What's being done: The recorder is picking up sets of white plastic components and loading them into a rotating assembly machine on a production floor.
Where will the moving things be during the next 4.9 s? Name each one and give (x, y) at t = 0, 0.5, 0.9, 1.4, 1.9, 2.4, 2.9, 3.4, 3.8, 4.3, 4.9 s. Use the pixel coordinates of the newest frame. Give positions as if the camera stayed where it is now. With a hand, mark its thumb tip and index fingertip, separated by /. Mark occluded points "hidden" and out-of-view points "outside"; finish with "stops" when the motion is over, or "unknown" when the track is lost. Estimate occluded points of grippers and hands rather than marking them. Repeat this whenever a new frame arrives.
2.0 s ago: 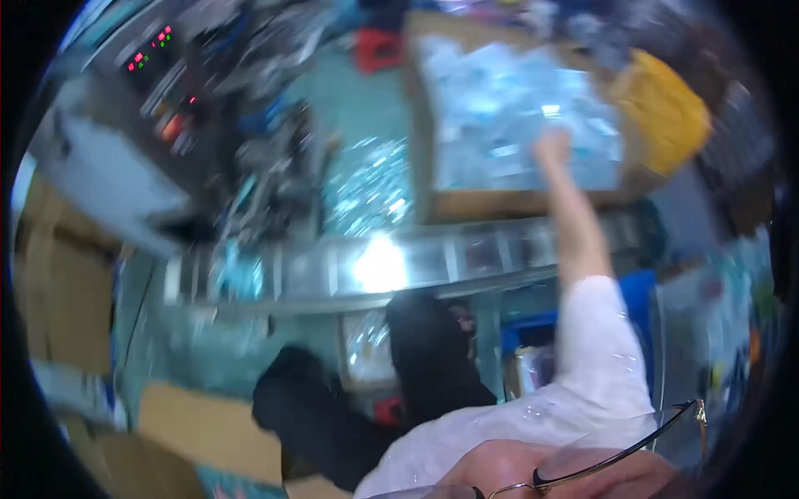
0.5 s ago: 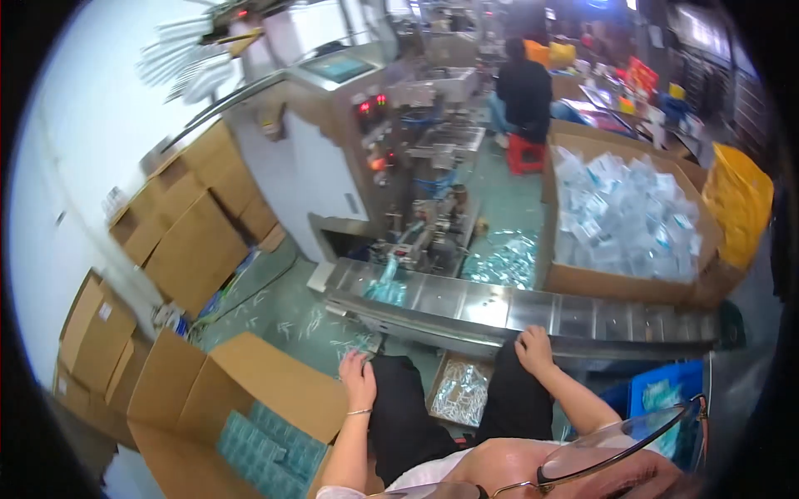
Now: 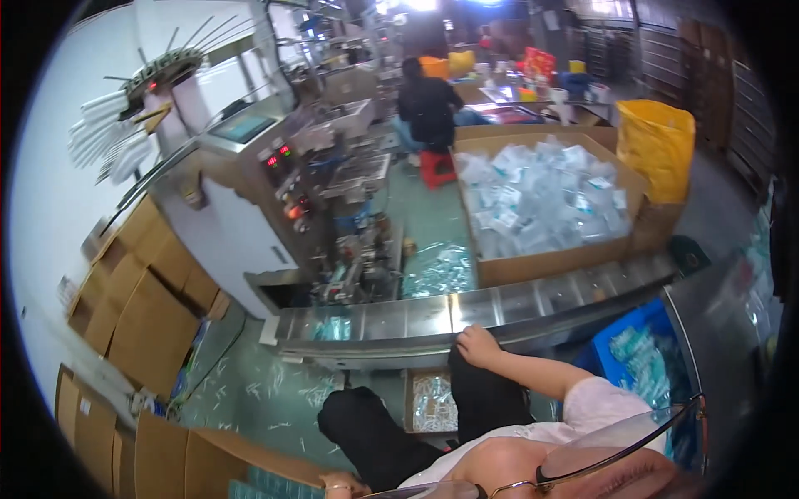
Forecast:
thin metal rod: hidden hidden hidden hidden hidden hidden hidden (111, 218) (95, 208) (91, 218) (86, 191)
left hand: (366, 471)/(359, 464) (353, 465)/(349, 463) (341, 429)/(338, 417) (357, 431)/(363, 424) (286, 427)/(282, 422) (115, 267)/(114, 257) (138, 222)/(141, 210) (116, 233)/(126, 230) (97, 225)/(105, 212) (88, 218)/(96, 208) (147, 178)/(153, 174)
right hand: (461, 346)/(466, 343) (475, 347)/(480, 344) (486, 358)/(482, 351) (517, 359)/(505, 358) (360, 322)/(364, 319) (167, 191)/(172, 184) (155, 204)/(159, 188) (99, 213)/(97, 205) (87, 252)/(84, 235) (87, 237)/(88, 230) (72, 213)/(72, 203)

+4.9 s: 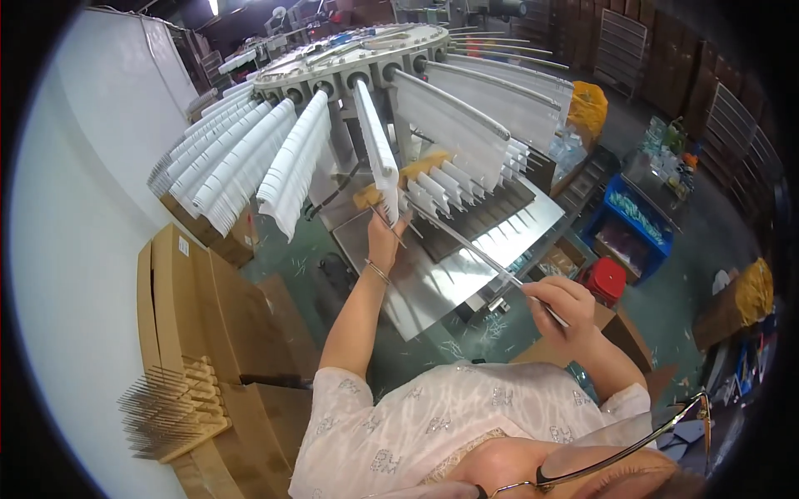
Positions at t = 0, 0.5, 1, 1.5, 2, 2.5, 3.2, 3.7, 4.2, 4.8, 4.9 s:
thin metal rod: (487, 259) (474, 256) (500, 273) (507, 262) (510, 268) (505, 236) (560, 275) (578, 206) (626, 234) (623, 250) (624, 249)
bunch of white plastic pieces: (418, 200) (419, 218) (465, 254) (487, 253) (488, 260) (475, 227) (557, 278) (586, 189) (621, 243) (628, 270) (629, 269)
left hand: (405, 212)/(398, 204) (417, 229)/(413, 209) (439, 260)/(447, 233) (396, 197)/(408, 198) (441, 226)/(450, 229) (419, 192)/(428, 189) (483, 256)/(476, 275) (549, 248)/(553, 262) (606, 251)/(607, 248) (618, 243)/(622, 237) (617, 242)/(621, 238)
right hand: (538, 300)/(533, 288) (510, 291)/(504, 277) (535, 311)/(532, 299) (552, 303)/(547, 290) (540, 294)/(536, 283) (546, 281)/(543, 270) (634, 270)/(626, 268) (560, 283)/(567, 277) (658, 297)/(659, 290) (667, 294)/(666, 289) (668, 292)/(667, 288)

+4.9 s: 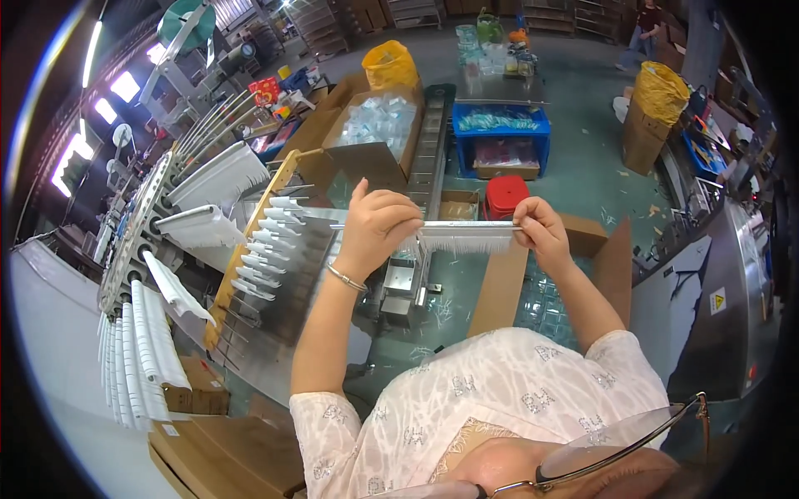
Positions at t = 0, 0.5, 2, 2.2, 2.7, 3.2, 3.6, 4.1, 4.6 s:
thin metal rod: (431, 225) (460, 223) (458, 211) (442, 212) (420, 195) (404, 124) (350, 89) (304, 87) (243, 123)
bunch of white plastic pieces: (456, 236) (465, 232) (460, 213) (442, 229) (419, 201) (407, 131) (353, 109) (301, 105) (236, 147)
left hand: (417, 225)/(418, 218) (426, 223)/(426, 219) (367, 218)/(370, 201) (350, 221)/(358, 211) (343, 213)/(348, 207) (345, 151)/(349, 146) (287, 129)/(285, 117) (272, 150)/(248, 134) (326, 266)/(323, 248)
right hand: (526, 219)/(521, 216) (526, 217)/(522, 213) (555, 182)/(546, 182) (536, 182)/(530, 183) (510, 148)/(498, 161) (468, 82)/(463, 91) (423, 52)/(412, 62) (374, 43)/(358, 52) (295, 77)/(288, 87)

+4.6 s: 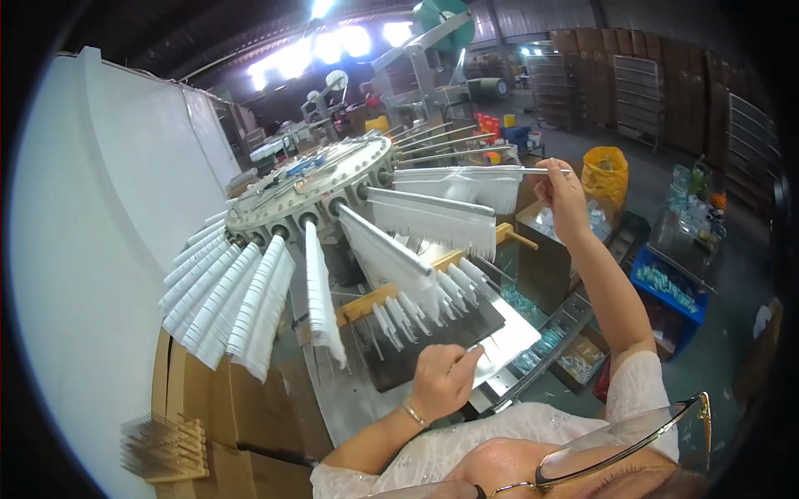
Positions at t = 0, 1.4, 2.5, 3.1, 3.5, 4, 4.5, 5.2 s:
thin metal rod: (481, 170) (487, 169) (478, 174) (512, 175) (521, 177) (504, 178) (528, 176) (477, 317)
left hand: (472, 362)/(483, 348) (420, 401)/(419, 394) stops
right hand: (554, 160)/(542, 164) (553, 155)/(544, 164) (550, 157)/(537, 177) (580, 155)/(562, 172) (598, 161)/(581, 177) (559, 161)/(544, 175) (602, 161)/(586, 175) (545, 236)/(519, 256)

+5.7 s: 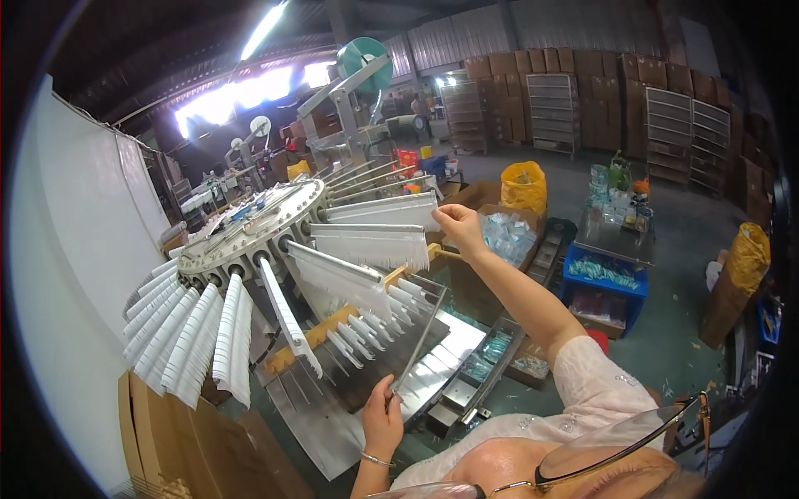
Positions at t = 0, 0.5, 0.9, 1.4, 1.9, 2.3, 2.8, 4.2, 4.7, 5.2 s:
thin metal rod: (418, 341) (420, 346) (420, 337) (436, 341) (419, 394) (411, 391) (400, 387) (443, 365) (451, 382) (426, 358)
bunch of white plastic pieces: hidden hidden hidden (346, 348) (346, 348) (347, 354) (347, 362) (392, 368) (406, 382) (383, 359)
left hand: (397, 397)/(392, 379) (398, 402)/(391, 384) (390, 393)/(381, 372) (441, 364)/(438, 344) (345, 365)/(352, 365) (334, 335)/(339, 340) (346, 345)/(353, 344) (354, 325)/(363, 327) (351, 327)/(356, 332) (354, 317)/(369, 318)
right hand: (436, 211)/(435, 214) (447, 220)/(445, 223) (450, 313)/(448, 310) (453, 423)/(449, 406) (501, 419)/(491, 412) (475, 423)/(467, 412) (436, 405)/(425, 398) (502, 385)/(494, 379) (513, 410)/(508, 404) (465, 375)/(459, 371)

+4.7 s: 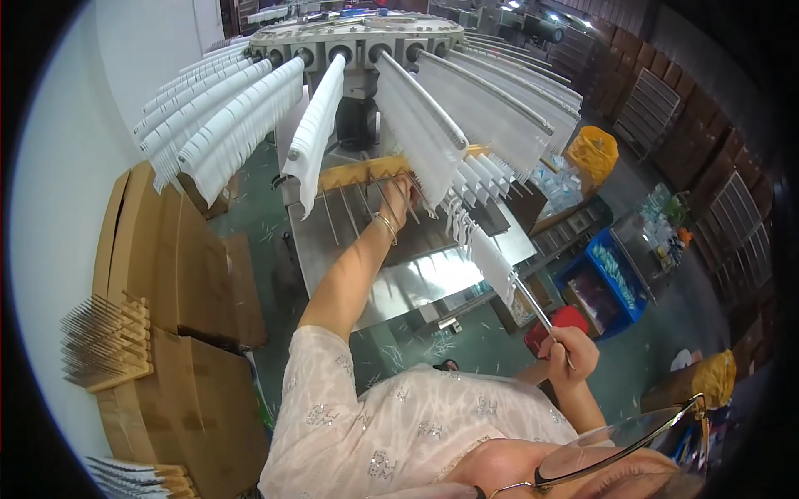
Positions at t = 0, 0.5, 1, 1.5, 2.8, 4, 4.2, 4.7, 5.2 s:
thin metal rod: (514, 281) (505, 242) (489, 254) (502, 276) (495, 280) (486, 273) (494, 284) (522, 313) (428, 225)
bunch of white plastic pieces: (487, 258) (464, 222) (449, 222) (467, 250) (466, 251) (473, 242) (498, 270) (568, 309) (482, 237)
left hand: (408, 177)/(411, 185) (420, 168)/(431, 177) (405, 178)/(412, 185) (402, 180)/(410, 183) (407, 182)/(411, 187) (417, 207)/(427, 205) (434, 232)/(443, 232) (440, 292)/(453, 279) (348, 238)/(345, 231)
right hand: (558, 339)/(557, 330) (535, 280)/(530, 272) (514, 287)/(516, 277) (544, 324)/(538, 317) (519, 330)/(522, 320) (518, 332)/(512, 323) (534, 338)/(527, 333) (595, 336)/(585, 334) (474, 219)/(479, 216)

